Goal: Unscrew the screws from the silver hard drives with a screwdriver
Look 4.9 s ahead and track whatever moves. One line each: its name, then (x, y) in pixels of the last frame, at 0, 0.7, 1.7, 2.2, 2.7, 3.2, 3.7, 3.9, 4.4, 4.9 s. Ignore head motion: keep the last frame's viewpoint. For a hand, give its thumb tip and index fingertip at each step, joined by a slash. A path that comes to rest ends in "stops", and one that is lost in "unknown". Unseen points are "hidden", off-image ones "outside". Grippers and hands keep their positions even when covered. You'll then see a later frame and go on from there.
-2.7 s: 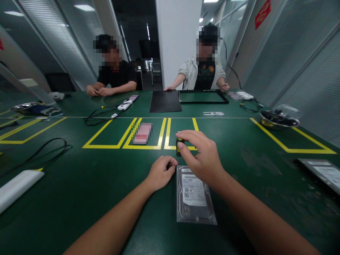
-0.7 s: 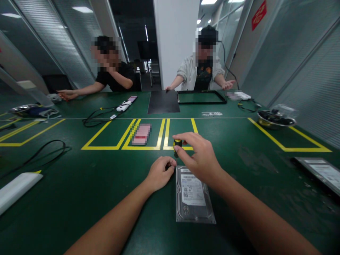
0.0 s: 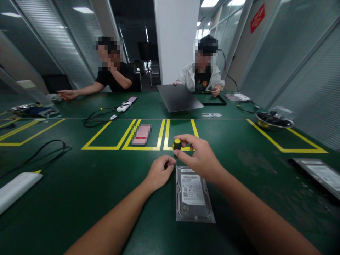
black and yellow screwdriver: (177, 147) (225, 162) (221, 167) (222, 172) stops
silver hard drive: (193, 193) (193, 193) (193, 193) (192, 193) (194, 183) (196, 179) (196, 179) (196, 179) (196, 179) (195, 182)
left hand: (171, 166)/(174, 166) (175, 165)/(174, 161) (174, 200)/(173, 153) (178, 196)/(175, 155) (180, 184)/(177, 160) (180, 181)/(177, 163) (182, 186)/(177, 163) (184, 196)/(177, 159) (191, 221)/(203, 186) (185, 214)/(201, 192)
right hand: (177, 150)/(174, 139) (225, 168)/(216, 156) (223, 183)/(218, 177) (202, 221)/(195, 196) (204, 206)/(196, 186) (213, 198)/(208, 184) (275, 170)/(273, 170) (274, 170)/(272, 169) (275, 168)/(272, 170) (229, 165)/(228, 165)

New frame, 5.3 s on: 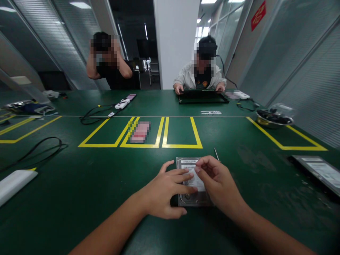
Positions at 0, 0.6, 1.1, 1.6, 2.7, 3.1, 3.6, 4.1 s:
tiny metal screw: (195, 166) (190, 177) (190, 175) (181, 172) (174, 163) (179, 170) (180, 175) (180, 175)
left hand: (186, 215)/(200, 193) (187, 182)/(191, 179) (187, 180)/(192, 179) (182, 174)/(183, 176) (172, 164)/(172, 165) (178, 169)/(178, 171) (182, 175)/(180, 177) (181, 175)/(180, 177)
right hand: (196, 167)/(197, 168) (191, 176)/(191, 177) (192, 175)/(193, 175) (193, 177)/(195, 181) (193, 209)/(184, 195) (192, 204)/(183, 193) stops

